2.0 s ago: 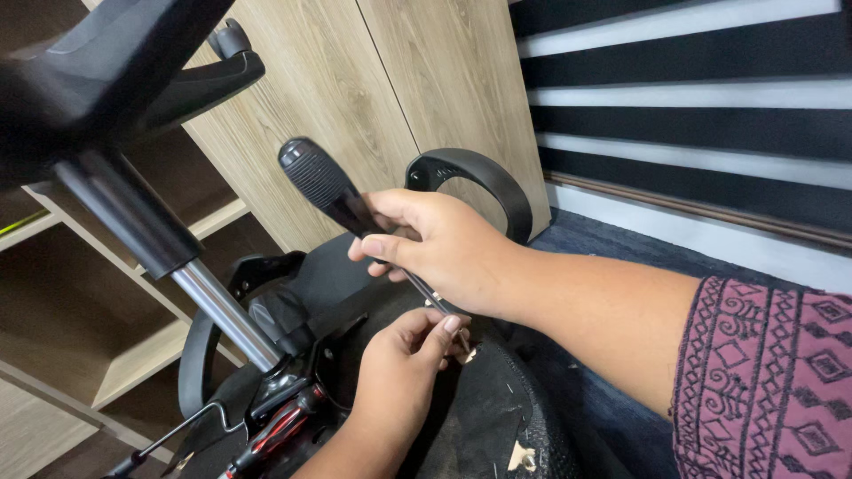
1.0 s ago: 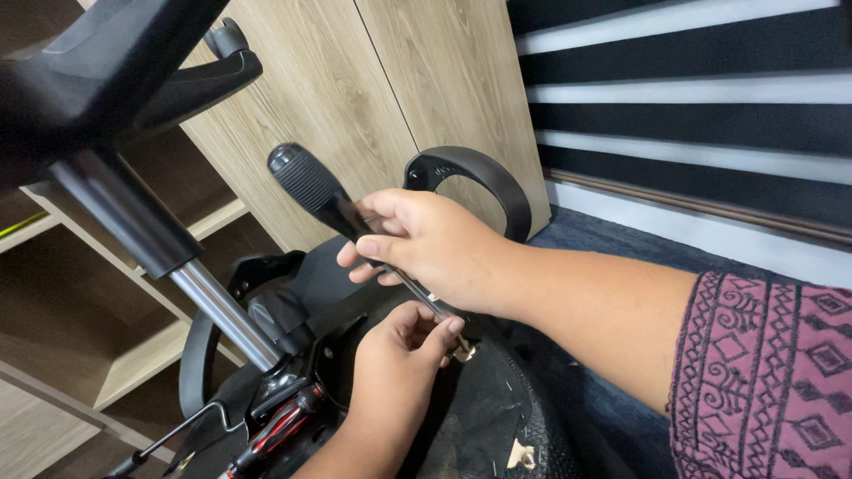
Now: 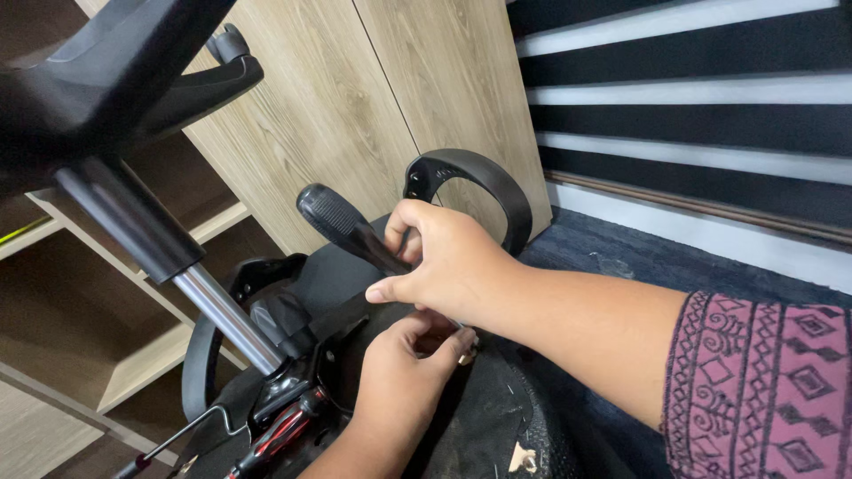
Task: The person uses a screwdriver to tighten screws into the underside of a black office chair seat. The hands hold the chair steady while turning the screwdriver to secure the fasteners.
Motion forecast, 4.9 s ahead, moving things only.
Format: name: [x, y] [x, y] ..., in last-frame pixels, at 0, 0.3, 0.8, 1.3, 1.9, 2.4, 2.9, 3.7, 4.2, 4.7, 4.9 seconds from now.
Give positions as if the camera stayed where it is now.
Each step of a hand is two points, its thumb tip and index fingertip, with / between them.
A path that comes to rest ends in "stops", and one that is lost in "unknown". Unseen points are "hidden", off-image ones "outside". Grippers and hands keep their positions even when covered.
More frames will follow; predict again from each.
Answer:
black-handled screwdriver: [378, 254] [383, 240] [413, 182] [411, 185] [410, 190] [401, 205] [382, 208] [374, 221] [397, 211] [394, 205] [389, 201]
metal screw: [465, 352] [464, 354] [461, 340] [459, 337] [460, 333] [468, 345] stops
left hand: [468, 339]/[463, 341] [465, 340]/[462, 326] [465, 343]/[448, 328] [464, 342]/[446, 321] [464, 344]/[450, 322] [467, 328]/[459, 330] [460, 322]/[459, 328] [454, 315]/[466, 322] [459, 317]/[461, 314] stops
right hand: [375, 301]/[394, 254] [385, 269]/[391, 231] [403, 196]/[408, 188] [402, 200]/[405, 195] [405, 209]/[402, 193] [387, 231]/[402, 201] [388, 218]/[374, 212] [377, 249]/[370, 224] [378, 240]/[382, 214] [383, 218]/[381, 212] [388, 210]/[372, 211]

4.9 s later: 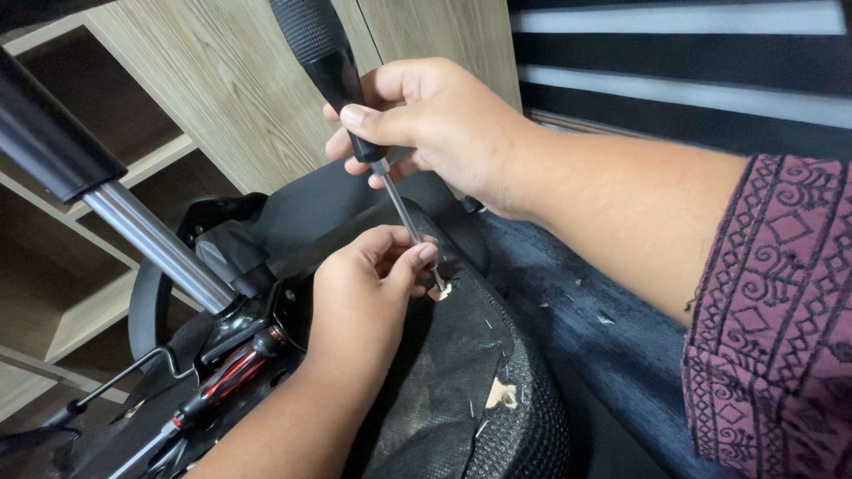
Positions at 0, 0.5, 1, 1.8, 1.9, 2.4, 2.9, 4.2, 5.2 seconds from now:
black-handled screwdriver: [349, 104] [349, 108] [349, 123] [377, 105] [367, 121] [326, 146] [335, 126] [347, 127] [365, 125]
left hand: [429, 249]/[432, 247] [435, 250]/[434, 246] [433, 253]/[434, 256] [431, 260]/[425, 263] [430, 262]/[425, 262] [433, 259]/[434, 253] [431, 255]/[426, 265] [434, 267]/[429, 263] [428, 266]/[428, 253]
right hand: [346, 112]/[330, 119] [344, 124]/[340, 128] [334, 76]/[319, 90] [337, 86]/[342, 106] [354, 79]/[328, 95] [314, 182]/[340, 160] [311, 137]/[307, 18] [242, 26]/[250, 0] outside

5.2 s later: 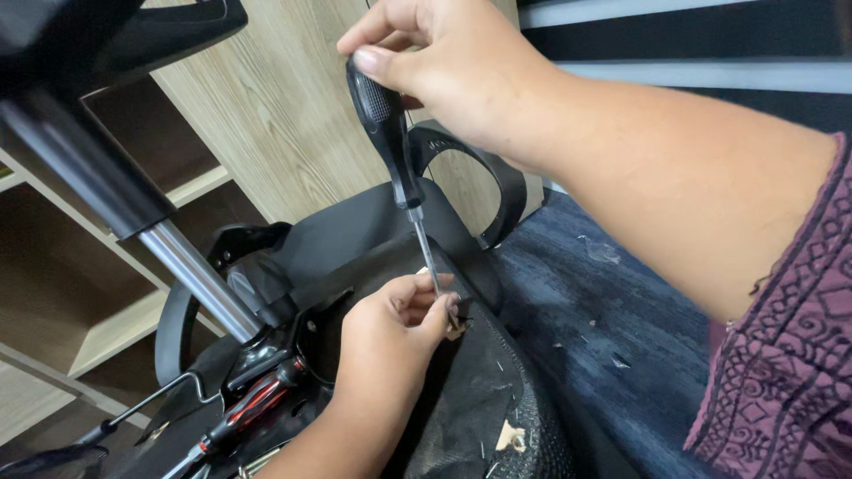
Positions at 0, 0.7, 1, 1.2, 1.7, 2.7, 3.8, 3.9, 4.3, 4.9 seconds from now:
black-handled screwdriver: [401, 170] [390, 178] [392, 176] [402, 175] [391, 179] [398, 174] [402, 174] [399, 173] [395, 178] [387, 180]
left hand: [451, 300]/[451, 288] [454, 302]/[460, 293] [457, 301]/[459, 301] [458, 300]/[457, 305] [455, 295]/[457, 305] [457, 298]/[459, 305] [457, 299]/[454, 307] [457, 301]/[454, 310] stops
right hand: [359, 61]/[343, 49] [323, 98]/[346, 63] [329, 63]/[336, 61] [334, 62]/[343, 60] [327, 61]/[309, 58] [343, 93]/[365, 60] [341, 88]/[359, 63] [333, 63]/[350, 64] [334, 39]/[333, 42] [314, 63]/[324, 65]

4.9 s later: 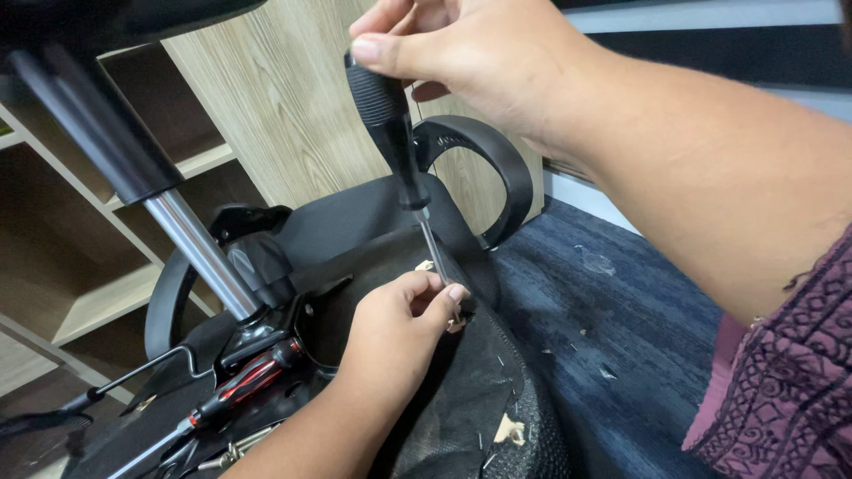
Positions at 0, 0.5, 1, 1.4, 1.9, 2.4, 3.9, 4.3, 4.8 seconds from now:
black-handled screwdriver: [406, 170] [412, 170] [399, 170] [409, 170] [408, 172] [414, 175] [401, 169] [410, 191] [416, 193]
left hand: [458, 297]/[453, 311] [459, 297]/[454, 309] [459, 295]/[461, 303] [460, 299]/[457, 307] [461, 299]/[458, 311] [460, 299]/[459, 309] [449, 302]/[459, 298] [452, 307]/[454, 305] [463, 316]/[461, 302]
right hand: [349, 47]/[355, 50] [362, 76]/[384, 49] [363, 64]/[343, 46] [359, 38]/[349, 48] [353, 54]/[353, 50] [372, 54]/[375, 64] [352, 62]/[349, 50] [366, 90]/[353, 87] [377, 149]/[366, 77]

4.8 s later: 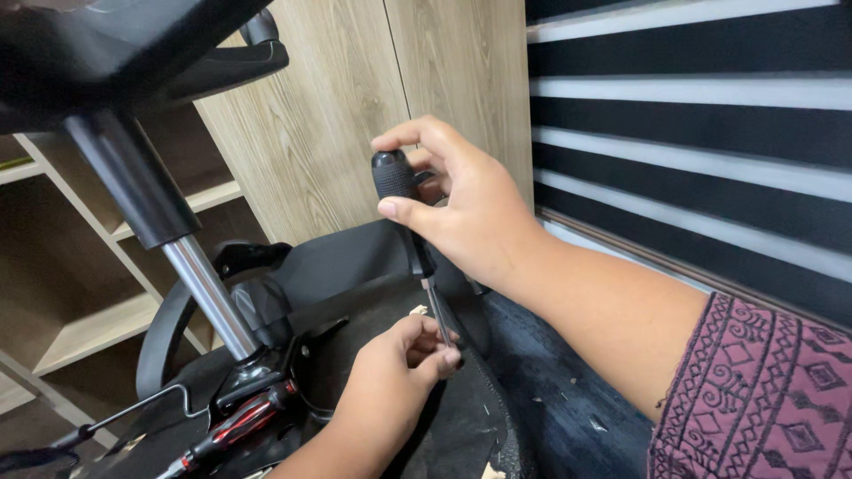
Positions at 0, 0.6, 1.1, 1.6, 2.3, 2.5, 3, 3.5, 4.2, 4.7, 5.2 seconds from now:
black-handled screwdriver: [415, 247] [461, 222] [457, 233] [452, 236] [451, 237] [452, 238] [450, 238] [448, 239] [447, 238] [446, 238] [437, 208]
left hand: [454, 359]/[452, 345] [450, 360]/[447, 322] [449, 357]/[450, 324] [456, 358]/[458, 339] [464, 358]/[457, 349] [450, 364]/[463, 347] [449, 366]/[453, 336] [469, 363]/[455, 335] [461, 360]/[455, 354] stops
right hand: [383, 207]/[376, 146] [451, 167]/[467, 115] [450, 182]/[462, 136] [441, 188]/[453, 139] [440, 190]/[452, 141] [441, 190]/[454, 140] [436, 202]/[451, 140] [438, 213]/[453, 144] [434, 212]/[451, 139] [435, 212]/[450, 139] [422, 182]/[442, 94]

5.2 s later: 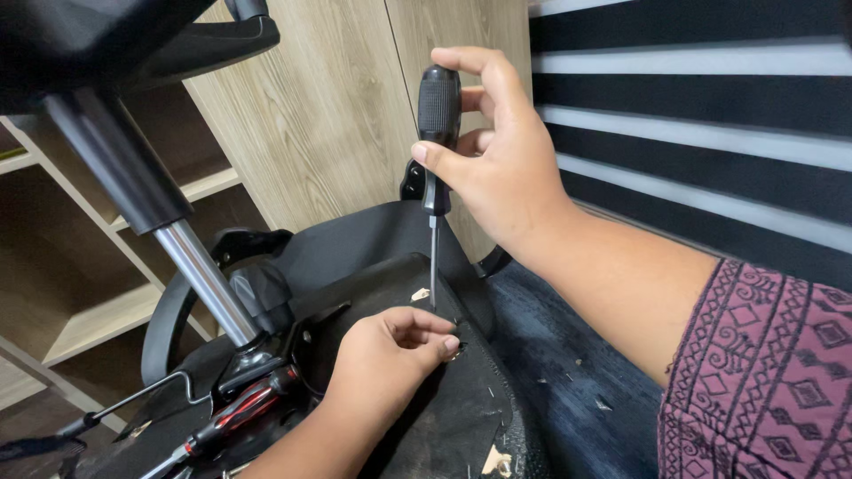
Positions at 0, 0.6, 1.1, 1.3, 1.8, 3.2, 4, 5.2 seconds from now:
black-handled screwdriver: [437, 184] [429, 207] [425, 217] [426, 216] [409, 214] [423, 224] [422, 208] [425, 213]
right hand: [421, 156]/[442, 61] [408, 183]/[418, 85] [400, 190]/[403, 94] [401, 186]/[402, 94] [398, 147]/[371, 104] [390, 188]/[379, 126] [398, 145]/[396, 97] [392, 158]/[403, 129]

